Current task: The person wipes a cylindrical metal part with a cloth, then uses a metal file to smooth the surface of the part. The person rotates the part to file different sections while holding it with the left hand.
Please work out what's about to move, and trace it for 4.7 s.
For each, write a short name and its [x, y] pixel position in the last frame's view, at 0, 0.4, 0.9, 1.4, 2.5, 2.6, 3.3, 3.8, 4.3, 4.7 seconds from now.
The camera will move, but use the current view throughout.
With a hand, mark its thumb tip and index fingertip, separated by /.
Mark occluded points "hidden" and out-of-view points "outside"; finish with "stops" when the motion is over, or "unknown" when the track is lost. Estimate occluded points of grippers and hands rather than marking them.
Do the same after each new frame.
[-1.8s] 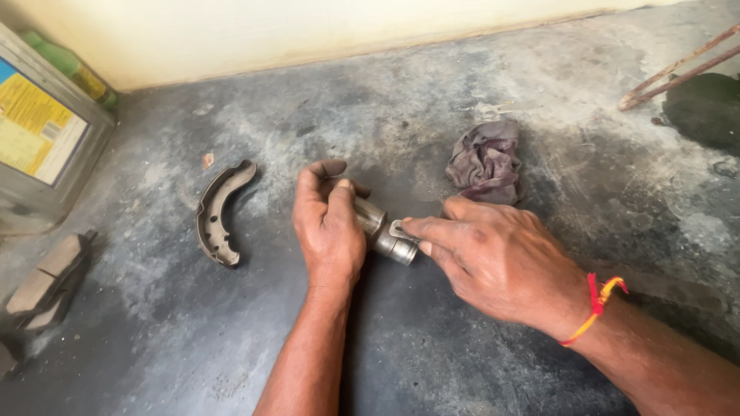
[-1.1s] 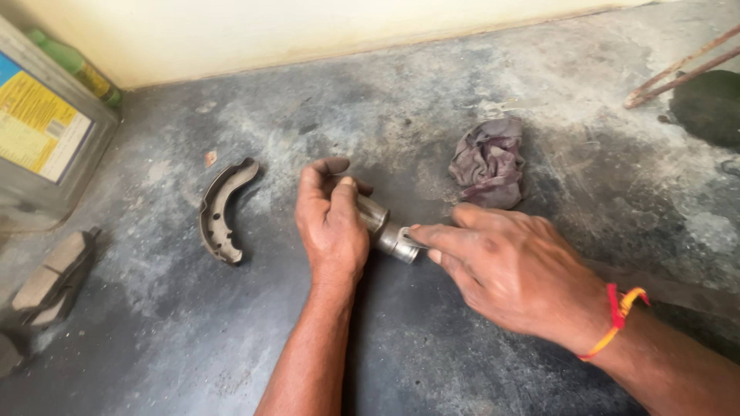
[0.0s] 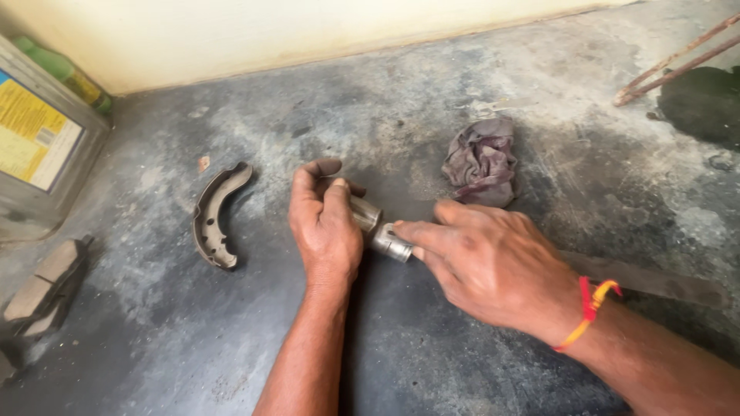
cylindrical metal part: [371, 222] [370, 219] [370, 220] [372, 222] [372, 221] [372, 220] [371, 222] [359, 234] [359, 226] [362, 225]
long flat metal file: [561, 263] [565, 267] [565, 271] [553, 262] [552, 267] [561, 272] [551, 265] [544, 265] stops
left hand: [336, 183]/[338, 166] [333, 182]/[335, 165] [335, 178]/[335, 161] [335, 181]/[338, 164] [334, 182]/[340, 166] [334, 181]/[341, 166] [333, 187]/[338, 173] [327, 199]/[348, 185] [326, 178]/[328, 169] [329, 182]/[329, 171]
right hand: [428, 256]/[406, 224] [433, 258]/[405, 227] [431, 262]/[401, 228] [425, 250]/[404, 220] [424, 254]/[400, 226] [427, 257]/[405, 228] [422, 256]/[396, 225] [426, 260]/[398, 231] [412, 265]/[394, 233] [414, 260]/[395, 232]

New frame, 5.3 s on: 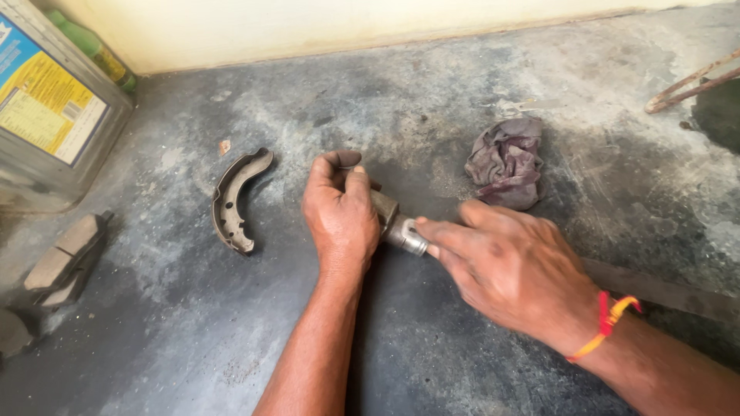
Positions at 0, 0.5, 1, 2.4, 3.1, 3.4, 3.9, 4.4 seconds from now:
long flat metal file: [585, 270] [590, 274] [582, 271] [562, 261] [572, 263] [565, 265] [569, 259] [575, 267]
right hand: [436, 255]/[418, 221] [444, 256]/[427, 225] [439, 257]/[424, 223] [433, 250]/[423, 225] [438, 241]/[432, 213] [431, 252]/[419, 225] [441, 237]/[435, 209] [433, 252]/[419, 220]

